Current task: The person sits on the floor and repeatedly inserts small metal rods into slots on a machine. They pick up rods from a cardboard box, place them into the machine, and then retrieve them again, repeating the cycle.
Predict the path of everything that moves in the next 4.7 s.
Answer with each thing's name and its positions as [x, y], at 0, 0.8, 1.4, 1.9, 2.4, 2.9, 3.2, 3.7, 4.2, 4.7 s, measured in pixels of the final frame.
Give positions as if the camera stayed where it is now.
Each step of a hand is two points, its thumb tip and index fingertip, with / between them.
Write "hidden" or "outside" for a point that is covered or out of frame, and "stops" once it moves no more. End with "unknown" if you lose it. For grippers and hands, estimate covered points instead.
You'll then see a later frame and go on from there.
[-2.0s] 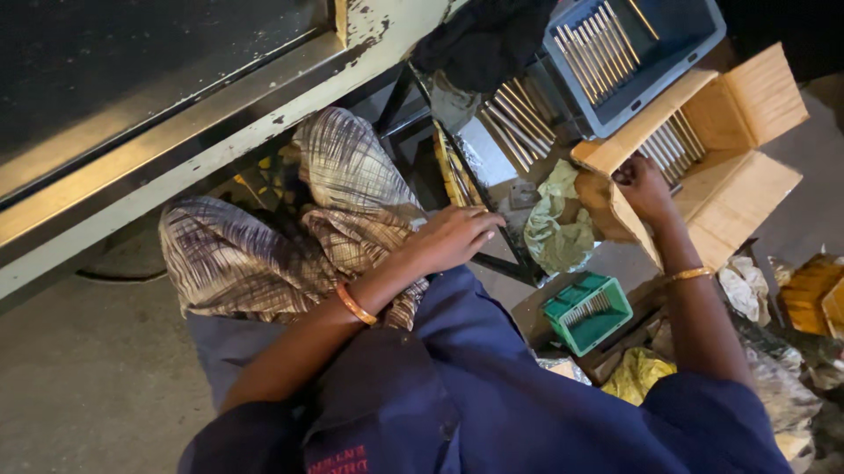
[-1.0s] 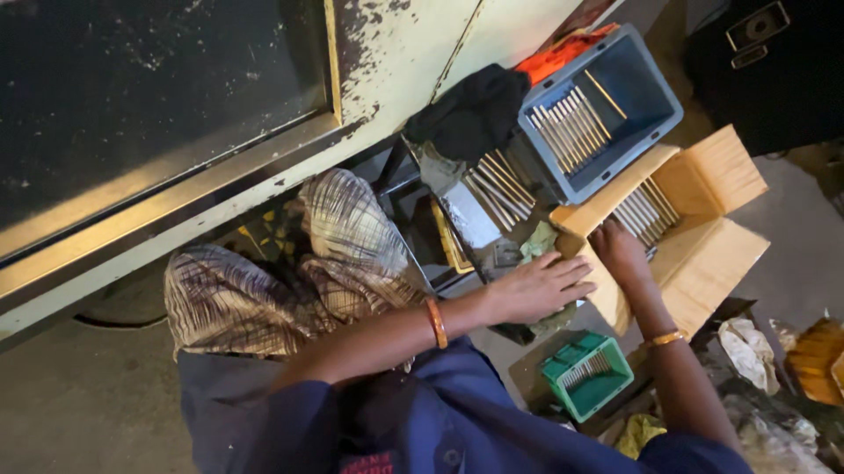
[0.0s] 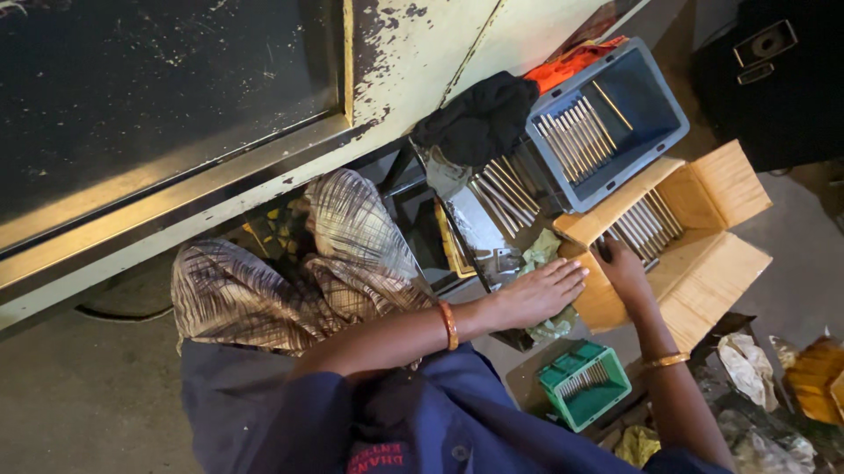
bundle of steel rods: hidden hidden [609, 270] [612, 276] [609, 272] [609, 267] [608, 267] [610, 267] [622, 267] [662, 262]
left hand: [558, 299]/[582, 278] [556, 300]/[579, 277] [556, 300]/[578, 277] [555, 302]/[576, 280] [552, 302]/[577, 278] [554, 302]/[575, 279] [553, 302]/[576, 279] [552, 302]/[574, 280] [550, 302]/[575, 279] [515, 300]/[536, 264]
right hand: [583, 243]/[596, 240] [589, 239]/[582, 252] [591, 239]/[576, 244] [590, 242]/[578, 243] [588, 242]/[577, 250] [592, 264]/[584, 241] [599, 264]/[593, 243] [593, 290]/[589, 251] [597, 277]/[604, 263] [688, 237]/[682, 243]

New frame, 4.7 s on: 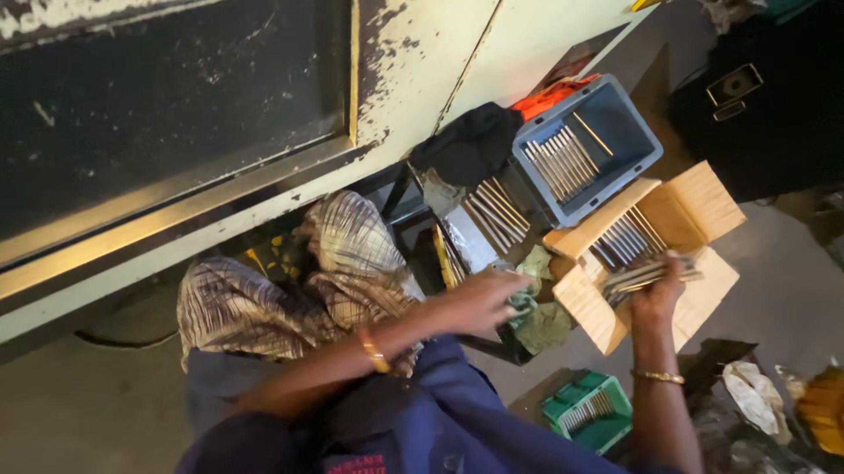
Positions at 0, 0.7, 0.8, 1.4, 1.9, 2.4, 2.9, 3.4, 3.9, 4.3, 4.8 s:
bundle of steel rods: [650, 275] [508, 272] [457, 279] [382, 351] [340, 382] [314, 403] [295, 401] [281, 426] [283, 408] [240, 354] [212, 395]
left hand: [511, 312]/[530, 276] [391, 246]/[434, 239] [374, 243]/[427, 233] [324, 263]/[384, 243] [273, 275]/[332, 243] [229, 307]/[280, 263] [227, 312]/[273, 266] [216, 319]/[257, 271] [211, 323]/[249, 274] [194, 323]/[210, 285] [113, 345]/[144, 316]
right hand: [673, 251]/[667, 257] [530, 244]/[526, 242] [467, 254]/[464, 249] [340, 360]/[351, 341] [301, 391]/[302, 378] [275, 419]/[273, 406] [263, 423]/[257, 409] [249, 440]/[242, 431] [255, 423]/[247, 413] [227, 351]/[221, 346] [183, 363]/[186, 371]

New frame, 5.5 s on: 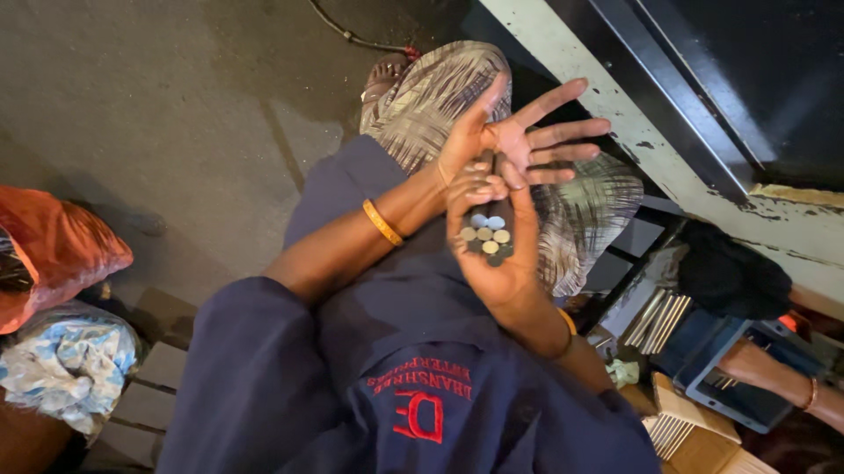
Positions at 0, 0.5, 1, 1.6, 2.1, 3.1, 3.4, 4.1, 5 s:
bundle of steel rods: [489, 215] [490, 223] [499, 228] [486, 225] [489, 218] [519, 240] [515, 230] [506, 237] [527, 213]
left hand: [499, 73]/[584, 86] [505, 90]/[584, 105] [530, 83]/[609, 99] [511, 89]/[590, 99] [530, 95]/[592, 110] [511, 109]/[589, 130] [502, 109]/[578, 124] [510, 121]/[581, 128] [506, 125]/[565, 132]
right hand: [509, 162]/[497, 168] [509, 173]/[503, 185] [517, 186]/[498, 181] [502, 180]/[488, 188] [502, 191]/[483, 190] [488, 229]/[513, 212] [482, 217]/[507, 206] [466, 222]/[487, 212] [495, 203]/[512, 193]

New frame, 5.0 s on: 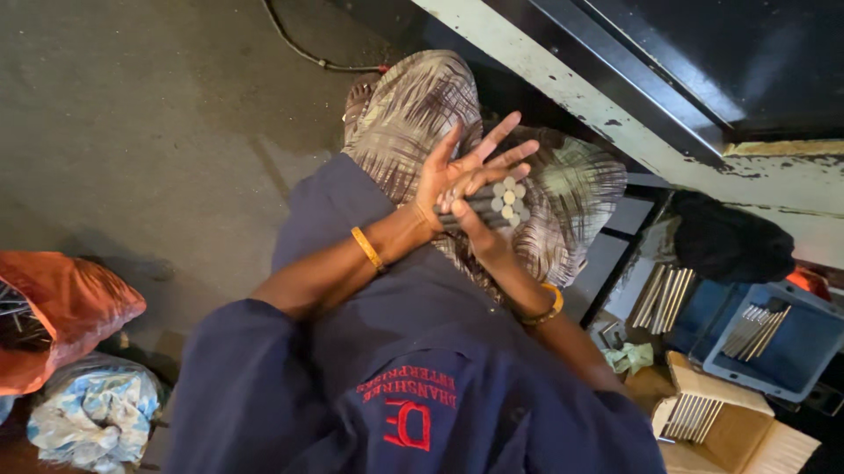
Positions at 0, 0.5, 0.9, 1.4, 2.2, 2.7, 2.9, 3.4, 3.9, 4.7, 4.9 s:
bundle of steel rods: [488, 204] [574, 220] [672, 290] [686, 306] [678, 310] hidden hidden hidden hidden hidden hidden
left hand: [457, 121]/[517, 118] [478, 128]/[523, 132] [484, 141]/[522, 145] [480, 140]/[516, 143] [487, 145]/[521, 148] [486, 145]/[517, 148] stops
right hand: [454, 199]/[469, 187] [572, 193]/[579, 188] [647, 284]/[677, 289] [667, 291]/[715, 314] [664, 272]/[686, 265] [647, 270]/[663, 261] [654, 270]/[667, 260] [670, 266]/[686, 259] [647, 267]/[669, 257] [659, 280]/[671, 273] [675, 285]/[689, 274]

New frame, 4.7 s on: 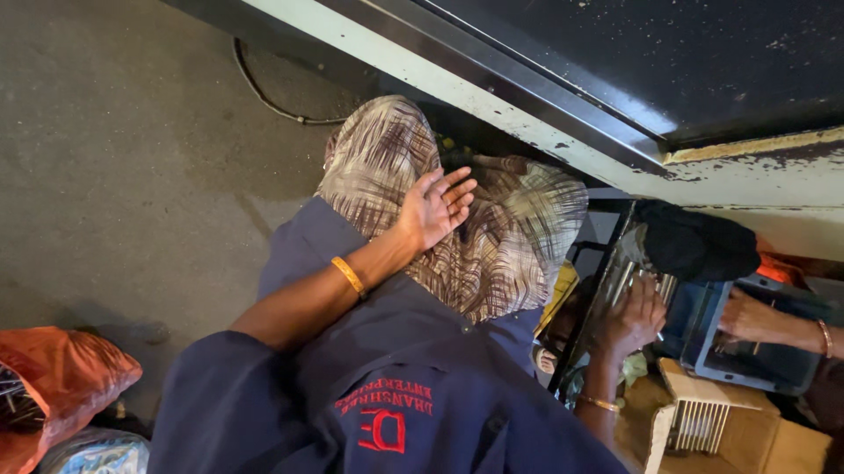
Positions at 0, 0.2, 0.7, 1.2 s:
single steel rod: hidden hidden [570, 219] [514, 188]
left hand: [440, 170]/[466, 172] [441, 171]/[468, 173] [479, 184]/[500, 191] [479, 194]/[501, 189]
right hand: [628, 282]/[638, 274] [643, 285]/[653, 273] [625, 217]/[625, 202] [565, 171]/[549, 149]

